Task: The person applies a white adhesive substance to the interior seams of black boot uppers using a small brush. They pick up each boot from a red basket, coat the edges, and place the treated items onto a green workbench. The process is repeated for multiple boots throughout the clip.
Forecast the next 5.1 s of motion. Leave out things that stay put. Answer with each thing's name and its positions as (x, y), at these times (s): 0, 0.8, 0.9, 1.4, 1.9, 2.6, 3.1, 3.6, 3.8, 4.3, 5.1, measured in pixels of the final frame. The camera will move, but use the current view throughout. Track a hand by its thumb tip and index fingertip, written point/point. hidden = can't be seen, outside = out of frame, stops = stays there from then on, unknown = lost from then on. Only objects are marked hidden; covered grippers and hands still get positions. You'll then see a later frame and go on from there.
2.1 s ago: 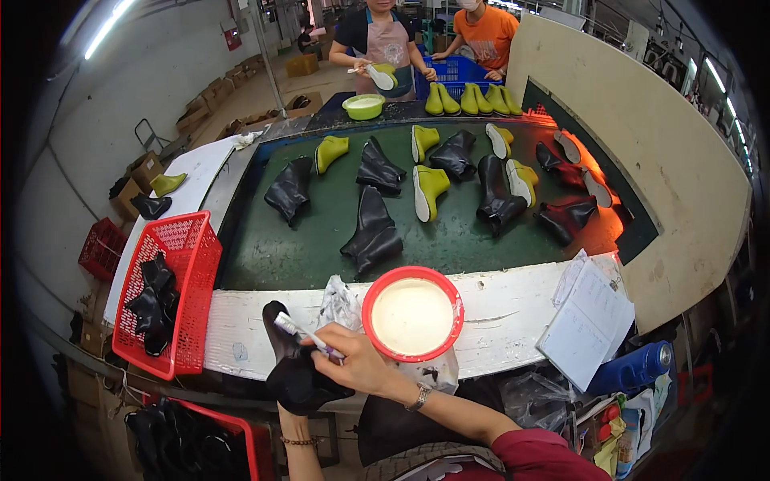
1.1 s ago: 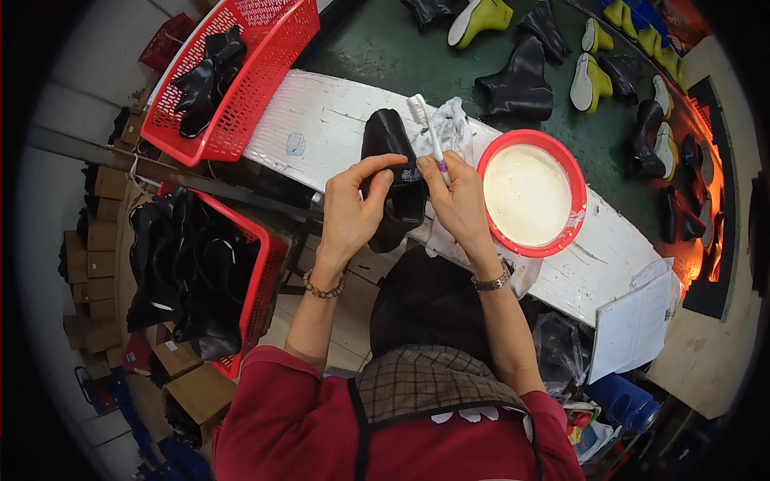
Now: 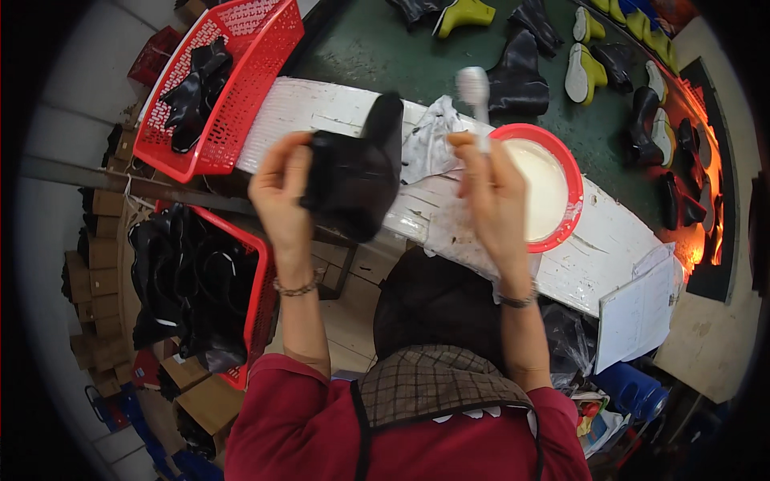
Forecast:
white and purple toothbrush: (480, 114) (558, 209) (575, 206) (541, 215) (551, 212) (564, 210) (576, 221) (565, 177) (583, 148) (578, 177) (513, 259)
black boot upper: (357, 174) (355, 133) (357, 131) (456, 266) (452, 231) (389, 147) (386, 133) (499, 183) (502, 190) (516, 125) (472, 54)
left hand: (301, 148)/(303, 135) (353, 120)/(312, 88) (344, 117)/(323, 85) (454, 244)/(459, 219) (445, 202)/(447, 181) (380, 204)/(353, 117) (348, 182)/(349, 124) (420, 238)/(441, 167) (428, 253)/(428, 169) (458, 208)/(425, 121) (461, 154)/(438, 122)
right hand: (462, 150)/(454, 146) (570, 216)/(573, 208) (584, 217)/(587, 210) (562, 219)/(563, 203) (560, 222)/(561, 210) (572, 222)/(579, 219) (585, 230)/(587, 225) (576, 195)/(579, 186) (595, 171)/(600, 157) (585, 197)/(595, 183) (529, 271)/(535, 253)

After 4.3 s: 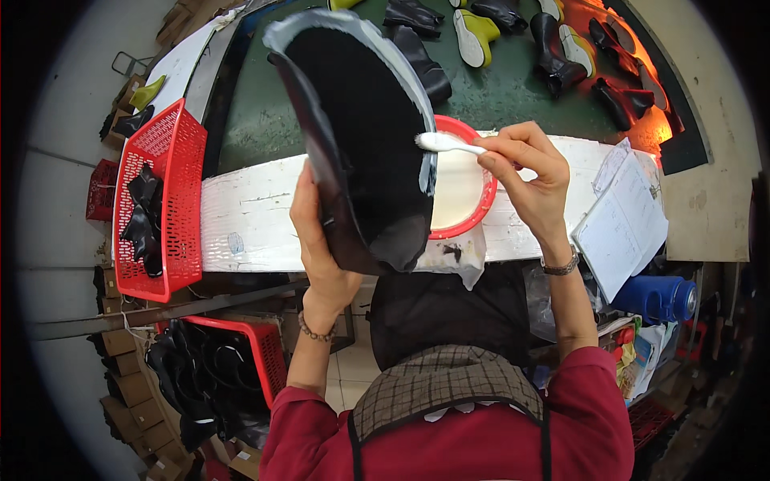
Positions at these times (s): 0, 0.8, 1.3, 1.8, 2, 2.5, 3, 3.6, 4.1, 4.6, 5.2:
white and purple toothbrush: (463, 147) (424, 256) (480, 171) (445, 178) (428, 167) (407, 194) (474, 167) (534, 142) (525, 149) stops
black boot upper: (361, 144) (276, 122) (317, 219) (350, 237) (368, 242) (424, 276) (352, 217) (282, 99) stops
black boot upper: (141, 214) (141, 214) (141, 214) (141, 214) (141, 214) (141, 214) (141, 214) (141, 214) (144, 219) (98, 197) (294, 223)
left hand: (376, 230)/(294, 182) (349, 186)/(294, 182) (290, 275)/(285, 252) (301, 296)/(303, 247) (318, 293)/(325, 241) (363, 311)/(389, 275) (323, 280)/(328, 237) (302, 128)/(276, 107) (175, 244)/(141, 250) (84, 224)/(74, 212) (311, 146)/(268, 115)
right hand: (481, 160)/(482, 143) (445, 259)/(441, 241) (494, 177)/(493, 167) (466, 184)/(461, 168) (455, 168)/(450, 156) (437, 188)/(431, 171) (489, 166)/(486, 155) (537, 155)/(532, 152) (528, 160)/(526, 160) stops

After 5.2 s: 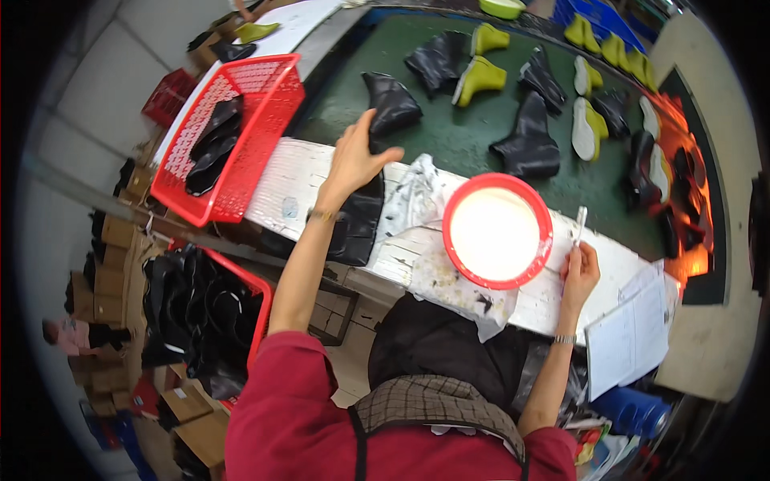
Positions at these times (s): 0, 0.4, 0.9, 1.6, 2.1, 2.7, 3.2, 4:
white and purple toothbrush: (577, 234) (540, 244) (543, 262) (509, 245) (513, 241) (485, 224) (453, 235) (572, 204)
black boot upper: (357, 216) (352, 211) (358, 211) (414, 294) (419, 283) (428, 195) (455, 179) (486, 253)
left hand: (398, 155)/(371, 110) (361, 189)/(329, 146) (360, 185)/(345, 159) (445, 275)/(439, 273) (450, 263)/(447, 257) (435, 147)/(426, 129) (440, 260)/(410, 162) (434, 306)/(458, 226)
right hand: (576, 249)/(575, 243) (551, 255)/(552, 249) (555, 274)/(559, 262) (523, 250)/(527, 237) (526, 248)/(530, 235) (450, 260)/(472, 224) (449, 242)/(457, 221) (547, 234)/(574, 205)

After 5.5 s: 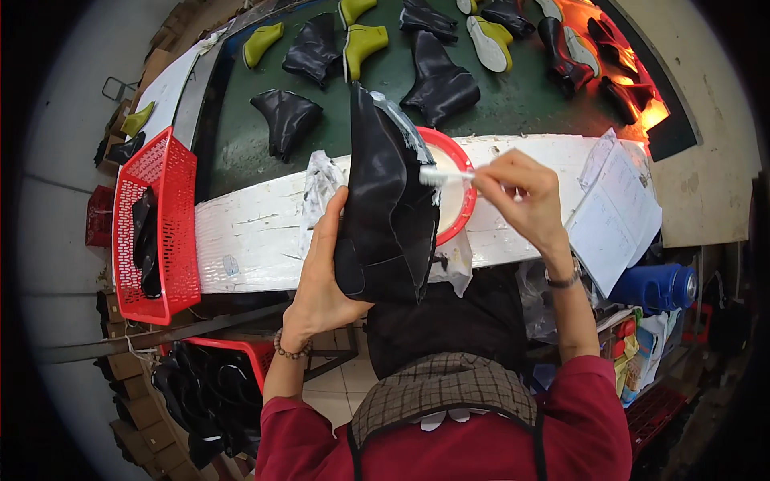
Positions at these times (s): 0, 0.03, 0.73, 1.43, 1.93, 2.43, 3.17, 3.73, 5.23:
white and purple toothbrush: (460, 177) (459, 165) (441, 223) (438, 182) (442, 165) (443, 133) (455, 193) (449, 195) (494, 178)
black boot upper: (387, 202) (389, 202) (327, 149) (340, 257) (347, 230) (379, 239) (372, 266) (388, 273) (224, 157)
left hand: (385, 285)/(338, 191) (387, 286)/(340, 191) (361, 221)/(277, 174) (277, 324)/(294, 238) (306, 301)/(340, 233) (346, 321)/(357, 231) (278, 334)/(321, 252) (292, 335)/(344, 259) (217, 191)/(226, 183)
right hand: (479, 182)/(478, 171) (479, 175)/(478, 164) (465, 226)/(464, 210) (464, 183)/(461, 166) (440, 227)/(445, 152) (418, 224)/(454, 125) (476, 194)/(474, 178) (467, 194)/(466, 182) (508, 178)/(504, 153)

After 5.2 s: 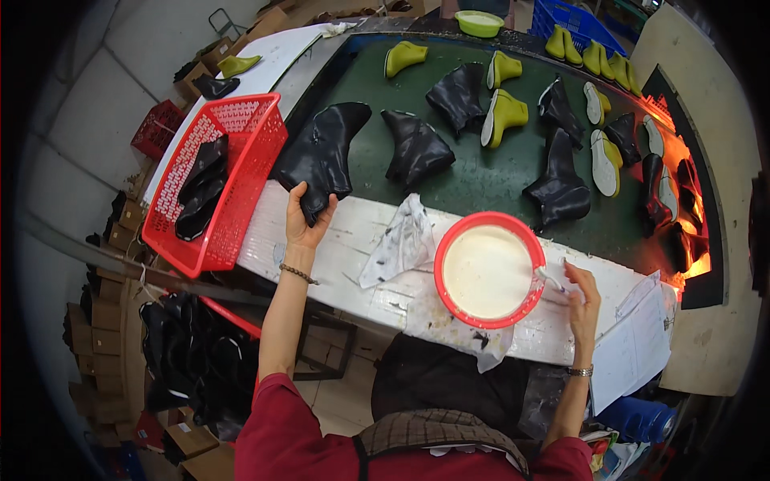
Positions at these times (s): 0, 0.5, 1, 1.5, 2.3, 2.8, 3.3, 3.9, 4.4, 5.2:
white and purple toothbrush: (553, 283) (553, 283) (553, 283) (553, 283) (553, 283) (553, 283) (553, 283) (557, 285) (571, 287) (543, 285)
black boot upper: (416, 148) (416, 148) (423, 151) (454, 152) stops
black boot upper: (322, 154) (343, 91) (359, 91) stops
black boot upper: (202, 186) (202, 186) (202, 186) (202, 186) (207, 192) (223, 173) (212, 163) (238, 131) (362, 226) (385, 285)
left hand: (301, 182)/(312, 178) (333, 99)/(341, 104) (399, 146)/(375, 128) (402, 117)/(388, 88) (188, 225)/(187, 216) (194, 163)/(199, 163) (201, 160)/(198, 161) (192, 121)/(192, 99) (372, 245)/(350, 185) (391, 267)/(392, 249)
right hand: (567, 291)/(570, 265) (593, 285)/(587, 286) (591, 287)/(585, 288) (603, 284)/(607, 273) (597, 258)/(609, 246) (623, 275)/(618, 291) (604, 305)/(605, 309) (561, 290)/(560, 289) (563, 296)/(565, 289) (546, 289)/(551, 281)

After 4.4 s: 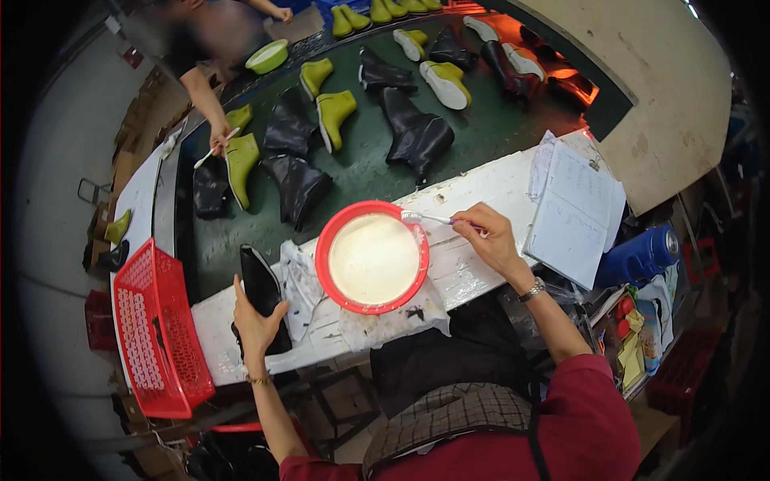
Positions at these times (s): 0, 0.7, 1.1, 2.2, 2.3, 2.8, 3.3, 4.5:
white and purple toothbrush: (439, 220) (399, 242) (398, 244) (324, 248) (318, 250) (326, 328) (398, 246) (373, 291)
black boot upper: (261, 298) (290, 332) (335, 336) (318, 309) (291, 285) (274, 238) (279, 278) (240, 262)
left hand: (284, 305)/(234, 274) (288, 315)/(283, 301) (341, 329)/(341, 314) (309, 295)/(310, 282) (276, 274)/(278, 260) (328, 295)/(248, 241) (332, 323)/(248, 285) (323, 298)/(230, 298)
right hand: (455, 227)/(453, 220) (428, 237)/(424, 227) (428, 239)/(422, 225) (352, 268)/(348, 237) (341, 308)/(334, 262) (336, 309)/(311, 291) (425, 239)/(423, 231) (414, 276)/(402, 262)

